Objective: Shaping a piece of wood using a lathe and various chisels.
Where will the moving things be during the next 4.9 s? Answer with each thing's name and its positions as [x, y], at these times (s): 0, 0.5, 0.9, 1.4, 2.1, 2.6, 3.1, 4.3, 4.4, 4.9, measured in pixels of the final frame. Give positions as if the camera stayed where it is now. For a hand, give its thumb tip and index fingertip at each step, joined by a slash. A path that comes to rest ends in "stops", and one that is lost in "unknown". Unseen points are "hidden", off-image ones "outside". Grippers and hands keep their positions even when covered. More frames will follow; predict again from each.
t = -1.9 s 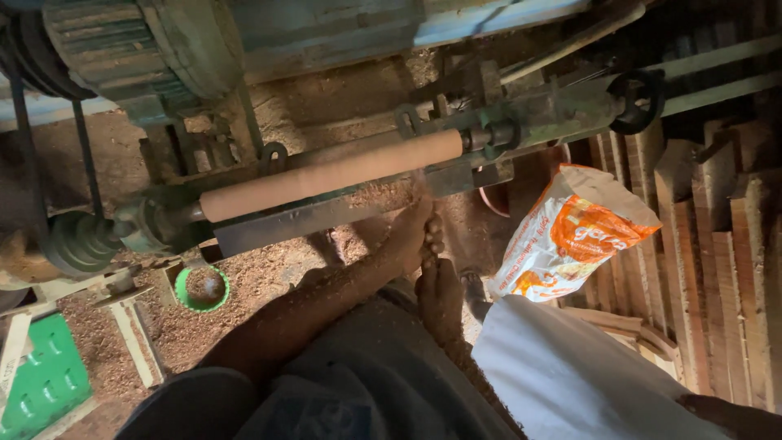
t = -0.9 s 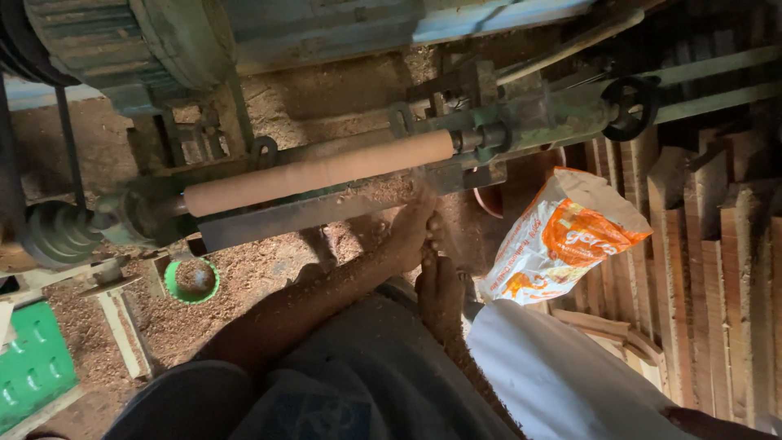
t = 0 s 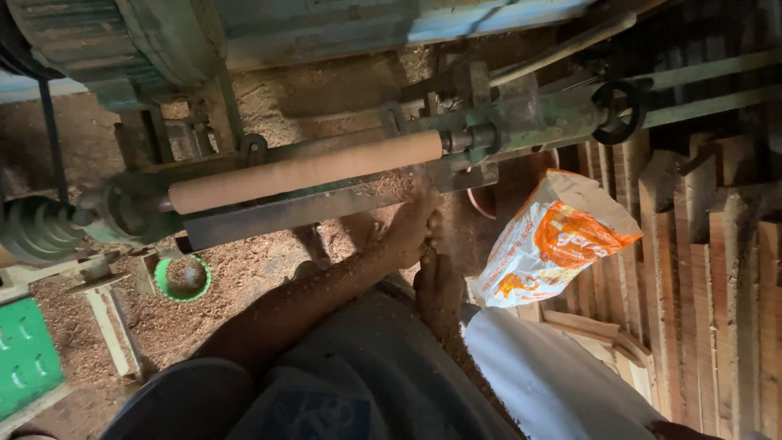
narrow dark metal chisel: [430, 220] [435, 221] [440, 222] [447, 220] [361, 236] [437, 214] [457, 215] [430, 219] [427, 219] [420, 221]
left hand: [436, 197]/[437, 208] [438, 203]/[456, 205] [447, 196]/[449, 207] [451, 195]/[454, 206] [348, 254]/[364, 260] [440, 190]/[450, 189] [457, 179]/[459, 192] [433, 193]/[435, 204] [430, 193]/[434, 202] [422, 195]/[424, 206]
right hand: [423, 262]/[424, 259] [431, 256]/[430, 267] [437, 254]/[436, 267] [443, 253]/[441, 271] [405, 272]/[398, 262] [440, 261]/[454, 233] [462, 247]/[463, 224] [438, 259]/[439, 235] [436, 259]/[437, 236] [427, 260]/[427, 238]

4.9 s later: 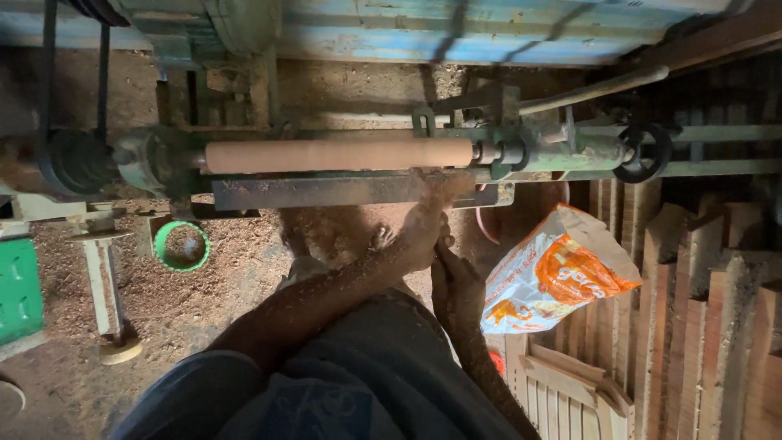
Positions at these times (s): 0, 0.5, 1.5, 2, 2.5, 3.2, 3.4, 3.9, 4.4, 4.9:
narrow dark metal chisel: [434, 224] [422, 225] [411, 227] [396, 229] [320, 244] [51, 311] outside outside outside outside
left hand: [440, 200]/[439, 212] [433, 211]/[435, 216] [422, 209]/[432, 207] [395, 210]/[408, 209] [301, 240]/[312, 233] outside outside outside outside outside
right hand: [435, 260]/[439, 239] [425, 263]/[429, 241] [408, 263]/[412, 243] [391, 268]/[393, 249] [352, 282]/[346, 265] [59, 350]/[55, 318] outside outside outside outside

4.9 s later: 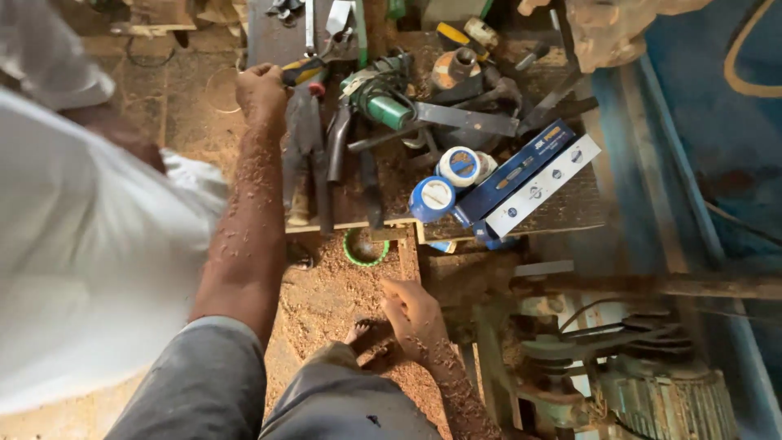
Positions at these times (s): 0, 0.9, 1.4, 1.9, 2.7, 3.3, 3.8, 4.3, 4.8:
wide flat chisel with wooden handle: [296, 169] [302, 142] [372, 272] outside outside outside outside outside outside
yellow-handled pliers: [308, 66] [339, 141] [339, 141] [339, 141] hidden hidden hidden hidden hidden
left hand: [282, 68]/[281, 69] [309, 163]/[298, 160] [351, 371]/[353, 338] outside outside outside outside outside outside
right hand: [385, 301]/[386, 279] [394, 342]/[395, 321] [413, 390]/[417, 337] outside outside outside outside outside outside

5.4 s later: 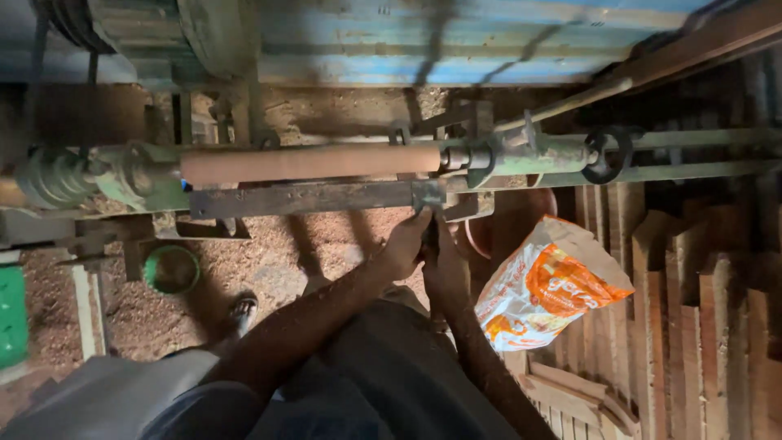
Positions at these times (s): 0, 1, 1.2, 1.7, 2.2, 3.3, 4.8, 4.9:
wide flat chisel with wooden handle: [430, 220] [432, 210] [431, 208] [404, 240] [213, 290] outside outside [4, 209]
left hand: [426, 210]/[436, 224] [430, 210]/[434, 211] [428, 206]/[434, 212] [351, 210]/[380, 211] [219, 290]/[232, 266] outside outside/[2, 216] [5, 219]/[21, 210]
right hand: [427, 245]/[440, 212] [431, 230]/[437, 204] [432, 231]/[436, 204] [418, 263]/[425, 235] [249, 324]/[231, 302] unknown

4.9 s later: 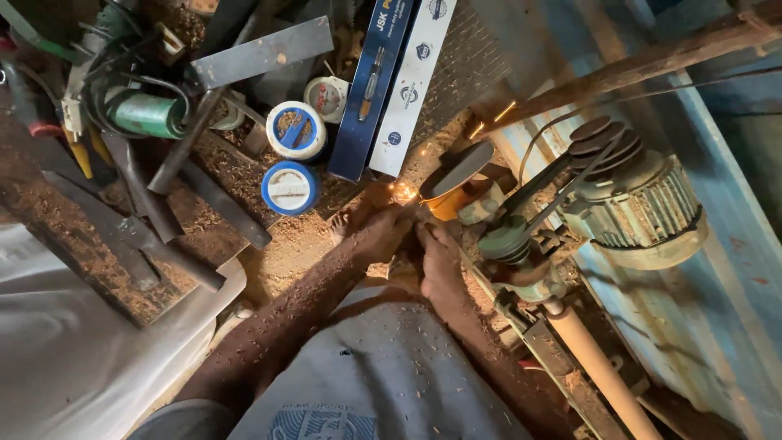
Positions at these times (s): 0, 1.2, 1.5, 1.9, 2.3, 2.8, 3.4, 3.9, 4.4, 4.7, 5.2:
left hand: [409, 222]/[412, 216] [411, 217]/[415, 224] [418, 225]/[425, 225] [419, 222]/[429, 221] [414, 213]/[422, 209] [411, 215]/[418, 218] [412, 216]/[419, 222] [412, 214]/[416, 213] [411, 217]/[423, 209] [416, 220]/[425, 224] [416, 225]/[422, 232]

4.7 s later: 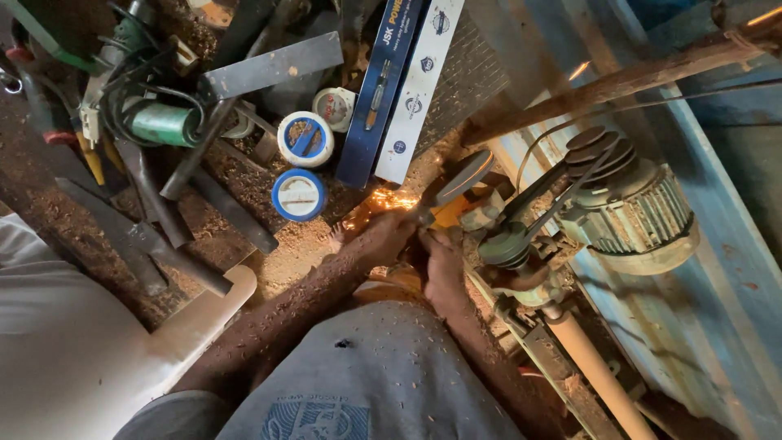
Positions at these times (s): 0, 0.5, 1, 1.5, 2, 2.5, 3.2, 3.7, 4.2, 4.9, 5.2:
wide flat chisel with wooden handle: [420, 221] [420, 227] [421, 218] [438, 279] [465, 403] outside [504, 413] [515, 375] [522, 354] stops
left hand: [412, 224]/[421, 228] [412, 228]/[418, 236] [415, 225]/[418, 228] [430, 282]/[440, 277] [447, 373]/[466, 385] outside [468, 402]/[463, 398] [527, 360]/[531, 368] [533, 345]/[531, 349] [525, 342]/[525, 345] [528, 340]/[534, 332]
right hand: [423, 231]/[417, 228] [424, 235]/[417, 230] [426, 230]/[419, 230] [441, 298]/[450, 297] outside/[493, 395] outside [512, 423]/[499, 415] [476, 403]/[492, 384] [491, 389]/[503, 369] [493, 394]/[495, 380] [498, 393]/[492, 388]

